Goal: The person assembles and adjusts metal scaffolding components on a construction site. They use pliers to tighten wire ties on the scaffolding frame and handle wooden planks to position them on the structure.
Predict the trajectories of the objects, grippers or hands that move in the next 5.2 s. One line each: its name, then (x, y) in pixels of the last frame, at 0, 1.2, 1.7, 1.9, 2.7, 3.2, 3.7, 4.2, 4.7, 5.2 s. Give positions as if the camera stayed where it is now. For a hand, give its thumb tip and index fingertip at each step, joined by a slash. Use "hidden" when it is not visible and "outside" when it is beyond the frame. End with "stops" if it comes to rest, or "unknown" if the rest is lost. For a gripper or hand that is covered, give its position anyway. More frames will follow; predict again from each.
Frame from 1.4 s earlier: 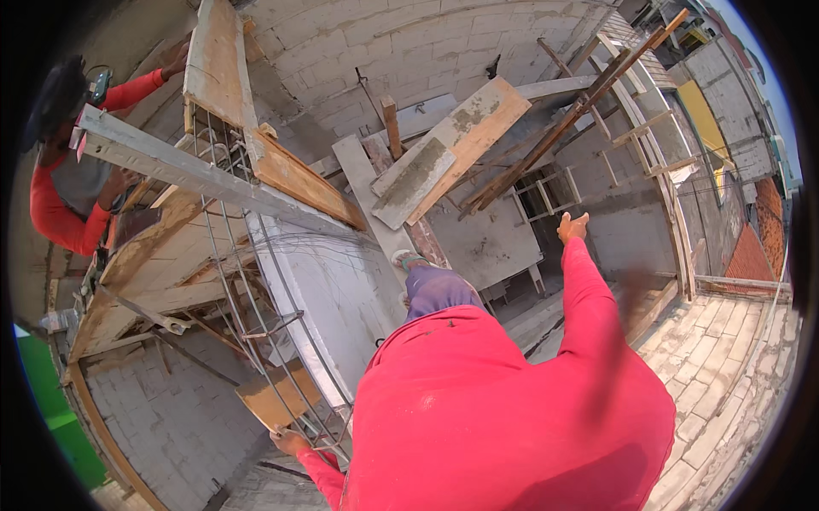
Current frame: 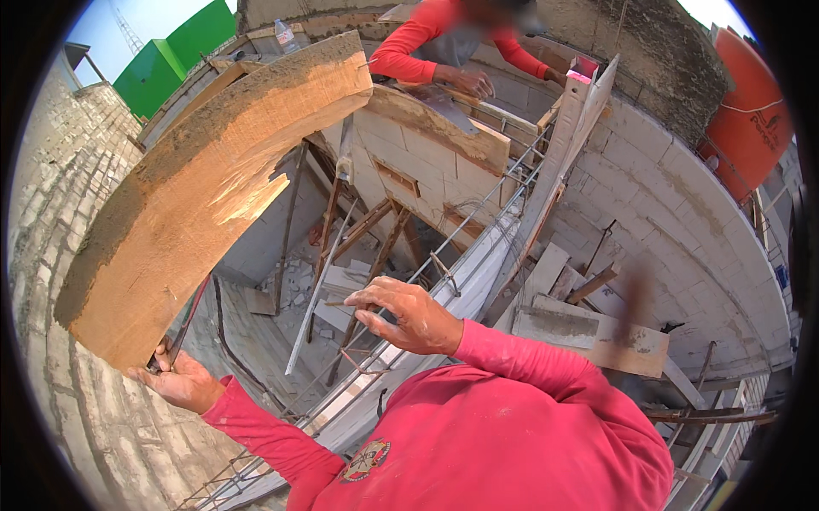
cement-stained wooden plank with a broken corner: (198, 192) (660, 284) (613, 357) (590, 358) (625, 314) (620, 313) (609, 321) (622, 291) (626, 285) (616, 289)
dark metal pliers: (179, 335) hidden hidden hidden (593, 387) (649, 340) (647, 320) (659, 349) (672, 351) (632, 338)
left hand: (128, 368)/(128, 346) (567, 252)/(581, 231) (600, 306)/(590, 305) (584, 316)/(573, 307) (623, 238)/(611, 244) (615, 244)/(608, 250) (588, 290)/(584, 286) (561, 272)/(565, 275) (557, 275)/(560, 277) (547, 281)/(550, 280)
right hand: (361, 316)/(350, 300) (517, 287)/(581, 274) (542, 316)/(555, 300) (526, 323)/(542, 310) (593, 375)/(608, 366) (633, 343)/(638, 335) (638, 335)/(647, 327) (630, 369)/(654, 359) (635, 349)/(656, 343) (617, 356)/(631, 348)

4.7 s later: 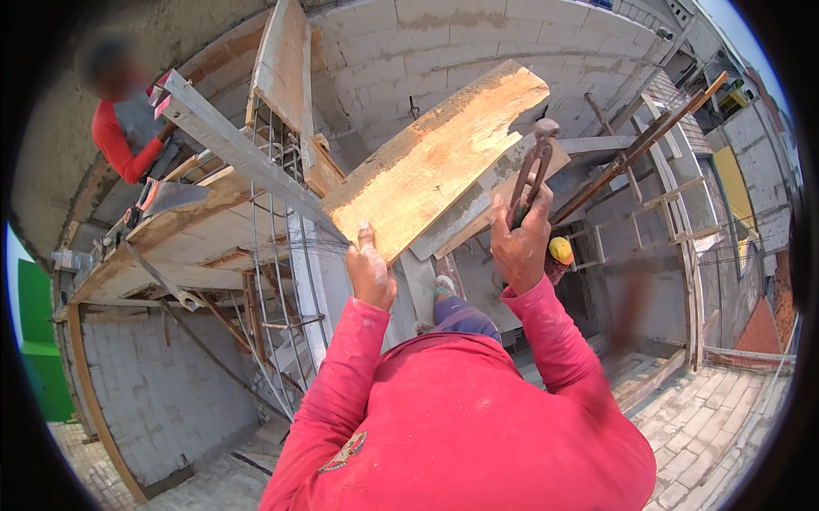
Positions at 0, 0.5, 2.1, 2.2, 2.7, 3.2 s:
cement-stained wooden plank with a broken corner: (433, 160) (427, 173) (392, 217) (385, 224) (385, 223) (394, 212)
dark metal pliers: (532, 172) (490, 189) (553, 97) (519, 137) (545, 99) (524, 133)
left hand: (362, 225)/(371, 219) (359, 240)/(366, 231) (308, 301)/(313, 289) (306, 303)/(309, 290) (305, 306)/(312, 292) (302, 308)/(304, 293)
right hand: (491, 210)/(508, 183) (493, 218)/(500, 196) (551, 130)/(551, 117) (540, 142)/(538, 128) (539, 127)/(543, 116) (545, 147)/(549, 138)

